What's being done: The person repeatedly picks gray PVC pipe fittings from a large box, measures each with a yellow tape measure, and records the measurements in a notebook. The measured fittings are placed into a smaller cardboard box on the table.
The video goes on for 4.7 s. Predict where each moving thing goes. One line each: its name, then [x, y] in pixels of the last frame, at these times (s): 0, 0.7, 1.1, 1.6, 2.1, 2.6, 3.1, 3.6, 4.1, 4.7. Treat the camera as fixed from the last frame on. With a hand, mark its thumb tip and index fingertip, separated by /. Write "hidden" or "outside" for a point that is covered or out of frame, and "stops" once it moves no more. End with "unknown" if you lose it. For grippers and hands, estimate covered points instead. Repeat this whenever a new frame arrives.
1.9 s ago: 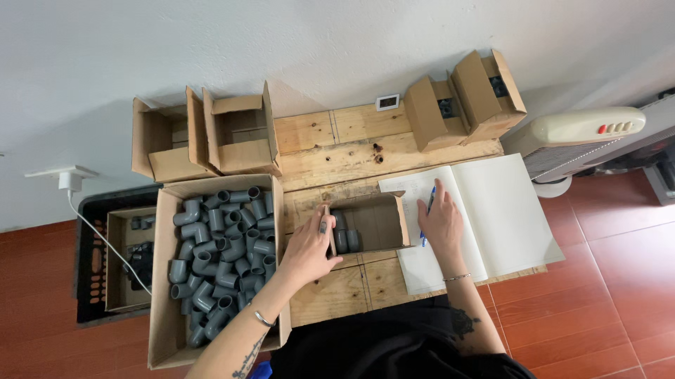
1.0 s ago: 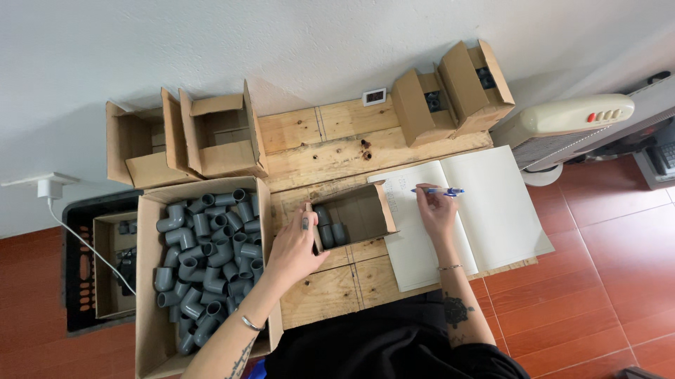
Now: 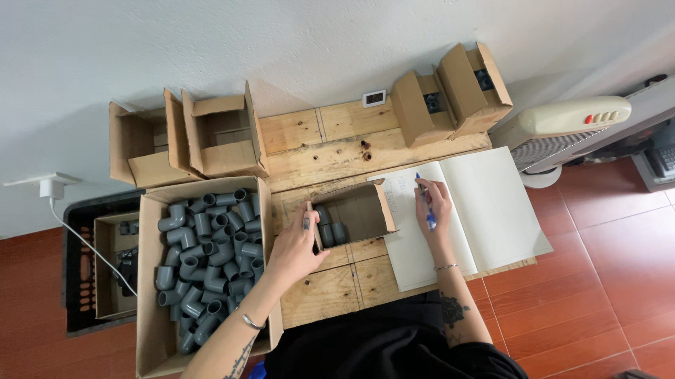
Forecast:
blue and white pen: [426, 202] [409, 207] [413, 199] stops
yellow and black tape measure: hidden hidden [296, 261] [296, 261] [296, 261] [310, 254] [308, 245] [331, 233] [342, 248] [342, 247]
gray PVC elbow fitting: hidden hidden hidden [184, 255] [249, 254] [349, 226] [363, 215] [365, 207] [366, 193] [363, 193]
left hand: [326, 257]/[316, 227] [326, 260]/[320, 215] [229, 244]/[233, 227] [202, 268]/[195, 250] [262, 259]/[260, 243] [309, 264]/[303, 235] [316, 254]/[299, 246] [343, 253]/[332, 206] [349, 269]/[348, 222] [347, 271]/[347, 223]
right hand: [418, 188]/[418, 180] [427, 194]/[411, 186] [428, 198]/[415, 191] [398, 206]/[382, 205] [340, 242]/[327, 234] [343, 238]/[340, 213] [355, 224]/[354, 201] [359, 215]/[354, 191] [360, 203]/[361, 183] [358, 200]/[356, 178]

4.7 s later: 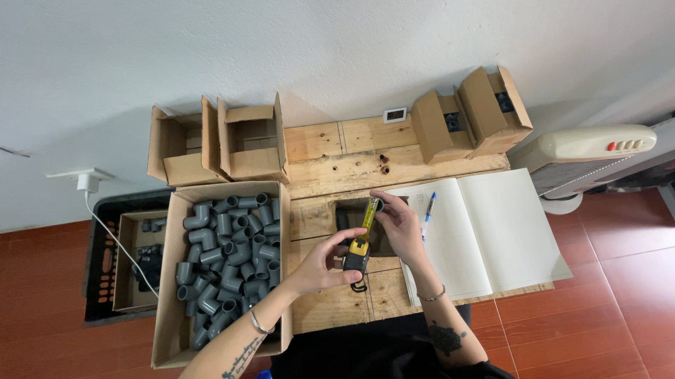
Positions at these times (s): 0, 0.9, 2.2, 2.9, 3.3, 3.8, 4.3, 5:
left hand: [361, 280]/[363, 233] [362, 281]/[363, 233] [363, 284]/[364, 235] [363, 286]/[365, 236] [363, 286]/[365, 236] [363, 286]/[365, 236] [367, 294]/[371, 241] [366, 294]/[370, 242]
right hand: [375, 212]/[374, 191] [375, 211]/[374, 191] [383, 204]/[379, 195] [383, 204]/[378, 195] [383, 204]/[377, 195] [382, 205]/[377, 196] [390, 202]/[381, 194] [391, 202]/[382, 194]

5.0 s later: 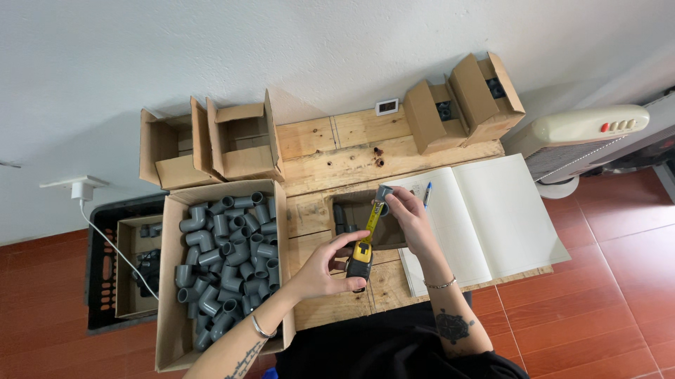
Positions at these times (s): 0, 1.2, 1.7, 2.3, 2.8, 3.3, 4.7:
gray PVC elbow fitting: [385, 196] [385, 195] [377, 199] [375, 199] stops
left hand: [365, 287]/[367, 235] [365, 286]/[366, 234] [364, 280]/[363, 228] [366, 281]/[363, 228] [366, 281]/[363, 228] [367, 281]/[364, 228] [363, 273]/[356, 224]
right hand: [386, 194]/[377, 187] [387, 193]/[379, 188] [373, 205]/[370, 192] [377, 203]/[369, 199] [378, 202]/[369, 198] [377, 201]/[368, 198] [371, 208]/[372, 194]

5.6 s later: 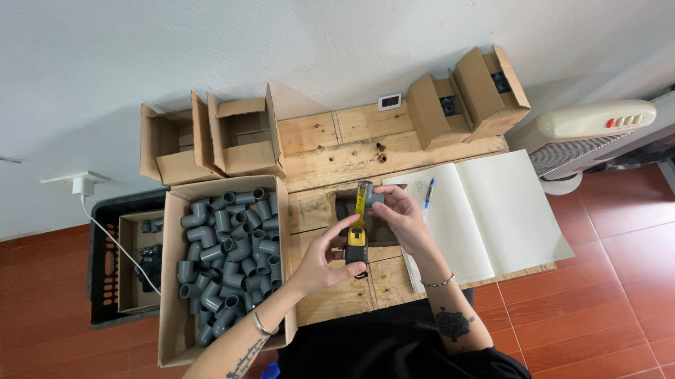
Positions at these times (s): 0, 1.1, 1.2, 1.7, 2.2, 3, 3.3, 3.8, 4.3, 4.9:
yellow and black tape measure: [356, 246] [361, 256] [361, 256] [362, 257] [359, 253] [360, 255] [360, 255] [359, 255] [335, 234] [324, 251]
gray PVC elbow fitting: [373, 197] [381, 200] [381, 200] [382, 200] [370, 196] [367, 195] [367, 196] [367, 195] [386, 198] [388, 200]
left hand: [364, 269]/[357, 219] [368, 282]/[368, 228] [368, 283]/[368, 229] [369, 284]/[369, 230] [367, 279]/[364, 224] [367, 281]/[365, 226] [367, 280]/[365, 226] [368, 280]/[366, 226] [352, 253]/[339, 210] [333, 258]/[315, 238]
right hand: [373, 204]/[373, 190] [393, 191]/[372, 186] [393, 191]/[372, 186] [394, 189]/[372, 187] [391, 190]/[373, 186] [379, 199]/[372, 191] [379, 199]/[372, 192] [380, 199]/[373, 192] [404, 192]/[387, 187] [396, 204]/[393, 199]

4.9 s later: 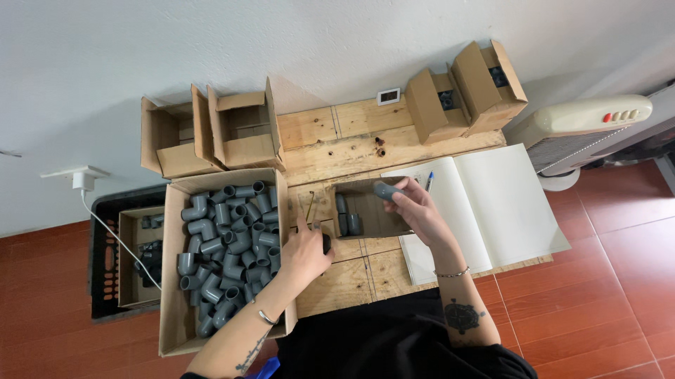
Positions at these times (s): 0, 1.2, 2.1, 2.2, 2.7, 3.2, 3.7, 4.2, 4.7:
blue and white pen: [429, 183] [429, 183] [422, 206] [432, 198] [462, 186] [450, 188] [456, 191] [433, 210] [436, 209]
yellow and black tape measure: [323, 242] [308, 252] stops
gray PVC elbow fitting: [386, 192] [351, 203] stops
left hand: [332, 250]/[315, 230] [337, 246]/[341, 236] [341, 242]/[338, 240] [341, 243]/[338, 239] [340, 243]/[338, 242] [340, 242]/[337, 242] [341, 243]/[337, 242] [340, 244]/[337, 242] [290, 222]/[288, 217]
right hand: [395, 196]/[391, 191] [350, 206]/[352, 197] [428, 188]/[429, 180] [439, 184]/[435, 176] [437, 186]/[435, 185] [432, 185]/[431, 185] [434, 186]/[433, 185] [441, 196]/[429, 193] [458, 196]/[439, 185]

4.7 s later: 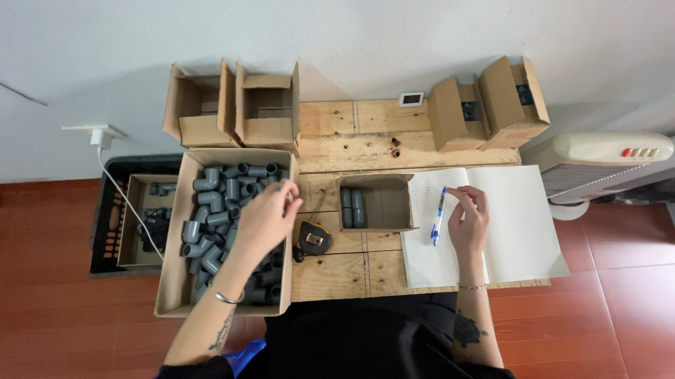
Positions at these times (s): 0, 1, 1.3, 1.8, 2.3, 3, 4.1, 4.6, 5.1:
yellow and black tape measure: [314, 239] [314, 239] [315, 235] [316, 230] [341, 219] [372, 224] [367, 223] stops
gray PVC elbow fitting: hidden [304, 215] [350, 218] [383, 189] [396, 190] [401, 186] [396, 179] stops
left hand: [298, 204]/[297, 199] [312, 226]/[300, 215] [355, 231]/[340, 204] [328, 259]/[320, 225] [348, 238]/[345, 200] [378, 252]/[382, 204] stops
right hand: [465, 205]/[448, 191] [361, 225]/[356, 209] [351, 228]/[339, 202] [369, 194]/[371, 173] [387, 199]/[393, 173] [390, 192]/[396, 167] [390, 187]/[395, 164] [389, 186]/[395, 165] [393, 181]/[396, 168]

